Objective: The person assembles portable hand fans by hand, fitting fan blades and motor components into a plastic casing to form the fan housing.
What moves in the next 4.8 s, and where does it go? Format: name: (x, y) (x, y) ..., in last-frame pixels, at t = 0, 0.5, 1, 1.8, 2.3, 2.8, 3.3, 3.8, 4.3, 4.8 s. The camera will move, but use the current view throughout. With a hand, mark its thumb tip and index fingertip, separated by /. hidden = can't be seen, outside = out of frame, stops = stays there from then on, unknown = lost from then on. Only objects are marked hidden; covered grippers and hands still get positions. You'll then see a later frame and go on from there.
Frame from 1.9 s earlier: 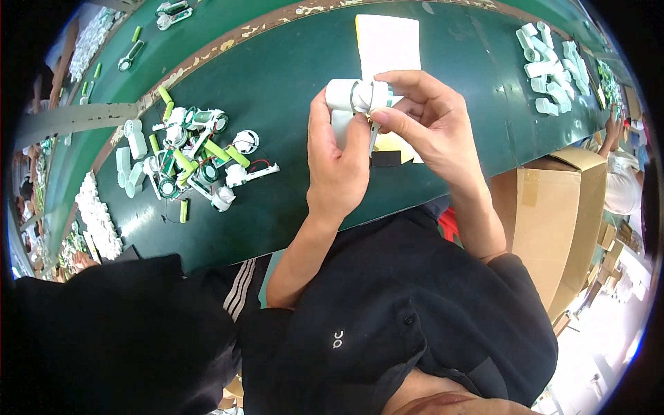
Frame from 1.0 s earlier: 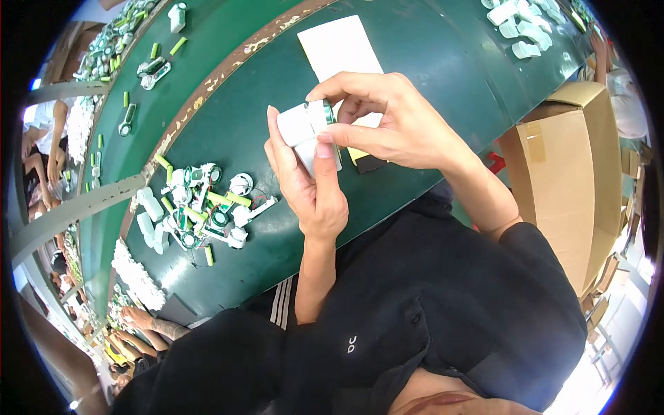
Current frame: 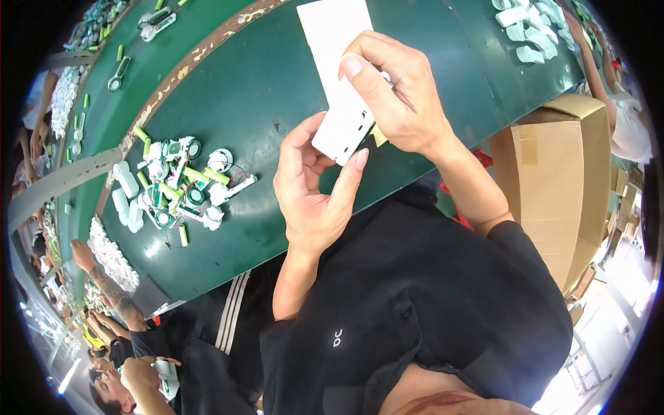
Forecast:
pale mint fan casing: (343, 116) (349, 125) (239, 102) (268, 22) outside outside stops
fan motor assembly with battery: (363, 119) (362, 136) (239, 110) (279, 14) outside outside stops
fan motor assembly with battery: (118, 75) (118, 75) (118, 75) (118, 75) (118, 75) (141, 30) (106, 162) (172, 159) hidden hidden
fan motor assembly with battery: (154, 17) (154, 17) (154, 17) (154, 17) (154, 17) outside (140, 26) (189, 93) (470, 42) (475, 80)
fan motor assembly with battery: (157, 28) (157, 28) (157, 28) (157, 28) (157, 28) outside (167, 36) (285, 162) stops
left hand: (362, 157)/(323, 111) (373, 149)/(350, 112) (240, 132)/(231, 107) (275, 28)/(263, 21) outside (159, 41)/(153, 35) (130, 158)/(120, 163) (203, 188)/(176, 193) (400, 75)/(405, 38) (533, 49)/(533, 9)
right hand: (346, 66)/(355, 79) (328, 77)/(348, 90) (406, 52)/(393, 61) (398, 42)/(391, 51) outside (201, 3)/outside (173, 23)/(149, 15) (203, 97)/(180, 78) (431, 45)/(443, 29) (459, 89)/(473, 80)

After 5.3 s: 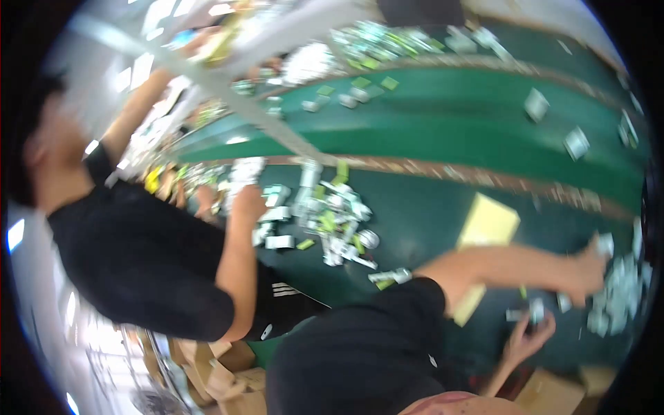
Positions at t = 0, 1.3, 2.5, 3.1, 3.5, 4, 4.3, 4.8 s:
fan motor assembly with battery: (532, 312) (516, 319) (470, 310) (478, 307) (474, 306) (476, 280) (471, 275) (458, 275)
pale mint fan casing: hidden (497, 210) (450, 291) (449, 291) (453, 286) (449, 279) (445, 278) (437, 276)
left hand: (578, 306)/(590, 288) (490, 202)/(502, 204) (434, 295)/(464, 281) (432, 329)/(464, 280) (436, 305)/(468, 274) (443, 289)/(462, 266) (435, 288)/(458, 264) (426, 286)/(443, 258)
right hand: (528, 313)/(544, 311) (515, 320)/(539, 306) (494, 302)/(520, 277) (503, 305)/(529, 275) (497, 306)/(522, 276) (493, 266)/(505, 248) (486, 263)/(491, 244) (473, 261)/(471, 248)

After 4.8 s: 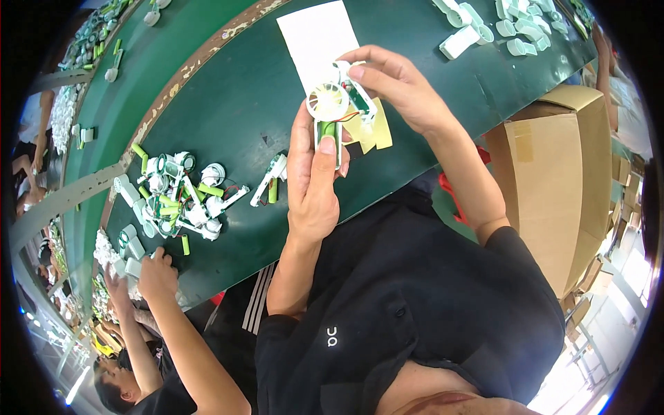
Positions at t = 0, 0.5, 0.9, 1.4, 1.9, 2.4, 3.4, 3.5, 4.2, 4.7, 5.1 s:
fan motor assembly with battery: (352, 86) (326, 101) (225, 141) (290, 120) (319, 118) (339, 102) hidden hidden hidden hidden hidden
pale mint fan casing: (328, 116) (302, 131) (196, 158) (259, 131) (287, 125) (308, 111) (315, 109) (317, 108) (315, 104) (303, 104) (296, 110)
small black foam pad: hidden hidden (339, 154) (338, 157) (338, 159) (338, 161) (332, 135) (331, 133) (323, 132) (318, 131) (307, 131)
yellow backing sheet: (328, 65) (328, 65) (328, 65) (328, 65) (328, 65) (312, 83) (306, 87) stops
left hand: (326, 136)/(315, 95) (299, 145)/(292, 107) (199, 178)/(193, 147) (261, 145)/(259, 118) (290, 153)/(272, 108) (310, 122)/(300, 95) (325, 142)/(299, 101) (325, 140)/(299, 100) (334, 135)/(290, 98) (329, 132)/(284, 100) (310, 132)/(276, 101)
right hand: (352, 70)/(337, 64) (330, 84)/(314, 84) (337, 114)/(326, 102) (347, 163)/(336, 147) (349, 159)/(346, 152) (348, 162)/(344, 155) (340, 129)/(350, 119) (342, 126)/(349, 116) (339, 120)/(336, 117) (324, 118)/(324, 114) (310, 129)/(307, 125)

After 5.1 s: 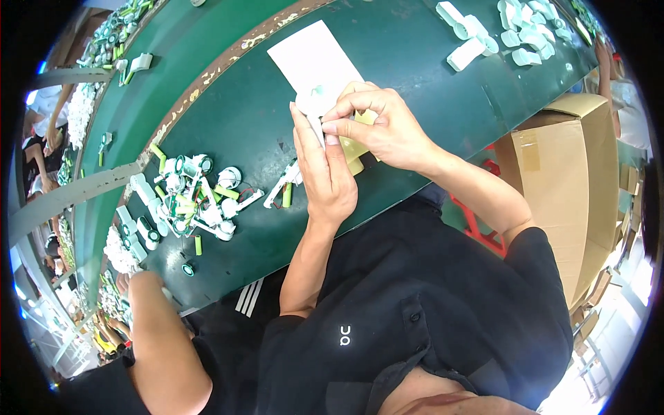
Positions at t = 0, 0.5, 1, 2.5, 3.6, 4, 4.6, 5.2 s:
fan motor assembly with battery: hidden hidden (362, 131) (374, 119) (353, 105) (347, 104) (352, 109) (359, 109)
pale mint fan casing: (315, 112) (309, 125) (314, 122) (321, 117) (315, 115) (315, 111) (320, 115) (332, 112)
small black foam pad: (327, 130) (318, 142) (321, 134) (331, 129) hidden hidden hidden hidden
left hand: (329, 133)/(297, 104) (318, 142)/(301, 108) (321, 139)/(293, 100) (322, 134)/(322, 101) (334, 127)/(303, 92) (332, 122)/(291, 86) (333, 136)/(300, 87) (346, 137)/(307, 81)
right hand: (329, 129)/(326, 126) (335, 145)/(325, 136) (384, 91)/(377, 35) (377, 142)/(373, 89) (356, 119)/(347, 85) (350, 116)/(338, 79) (348, 113)/(335, 82) (360, 101)/(339, 72)

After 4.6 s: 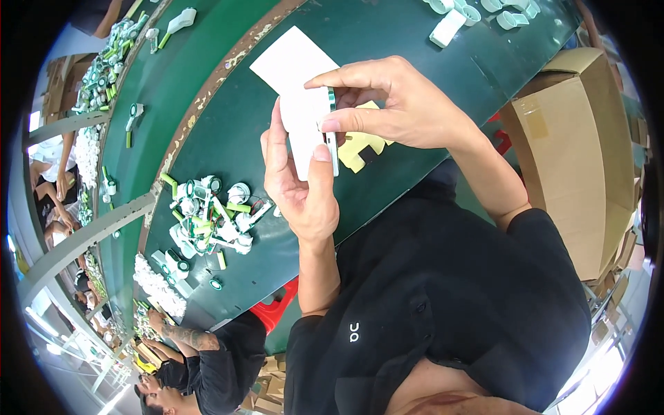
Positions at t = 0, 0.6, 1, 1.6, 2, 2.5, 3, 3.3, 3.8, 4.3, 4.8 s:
fan motor assembly with battery: (331, 118) (335, 117) (345, 122) (377, 143) (381, 131) (366, 138) (288, 121) (220, 100) (224, 58) outside outside
pale mint fan casing: (305, 128) (309, 125) (320, 131) (358, 136) (361, 127) (352, 128) (275, 116) (220, 104) (223, 61) outside outside
left hand: (320, 146)/(281, 104) (332, 145)/(285, 97) (341, 146)/(303, 95) (372, 151)/(358, 121) (381, 155)/(338, 122) (378, 148)/(361, 120) (326, 140)/(320, 119) (271, 118)/(279, 97) (266, 81)/(278, 72) outside/(213, 10) (234, 64)/(224, 62)
right hand: (327, 125)/(311, 93) (334, 112)/(311, 84) (340, 114)/(321, 91) (348, 91)/(353, 103) (364, 63)/(357, 88) (326, 81)/(361, 102) (378, 42)/(348, 60) (391, 40)/(365, 67) (370, 48)/(358, 72) (366, 66)/(374, 70) (364, 67)/(370, 67)

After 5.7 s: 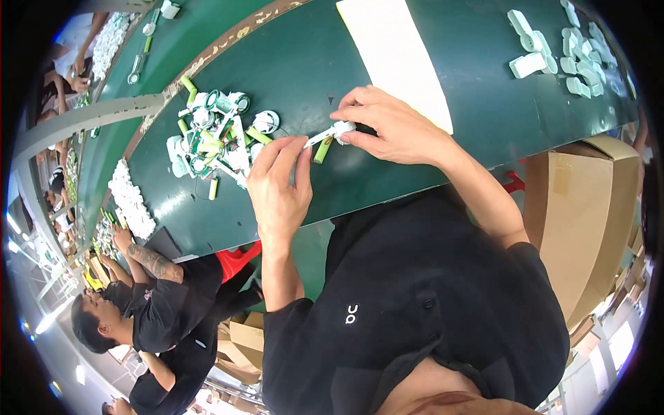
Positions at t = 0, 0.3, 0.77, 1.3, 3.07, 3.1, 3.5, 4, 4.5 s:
fan motor assembly with battery: (332, 133) (427, 129) (564, 172) (590, 139) (515, 85) (513, 84) (509, 71) (496, 76) (470, 76)
pale mint fan casing: (527, 64) (527, 64) (531, 62) (501, 40) (458, 91) (457, 91) (437, 85) (433, 87) (418, 86)
left hand: (306, 152)/(305, 141) (364, 137)/(365, 109) (526, 74)/(518, 48) (506, 46)/(503, 42) (466, 130)/(466, 77) (468, 133)/(466, 78) (464, 113)/(455, 92) (436, 91)/(440, 67) (416, 108)/(424, 61)
right hand: (347, 136)/(339, 118) (430, 145)/(426, 120) (543, 193)/(562, 165) (596, 161)/(585, 133) (524, 107)/(529, 76) (524, 105)/(529, 75) (519, 97)/(525, 69) (503, 101)/(510, 76) (474, 97)/(482, 64)

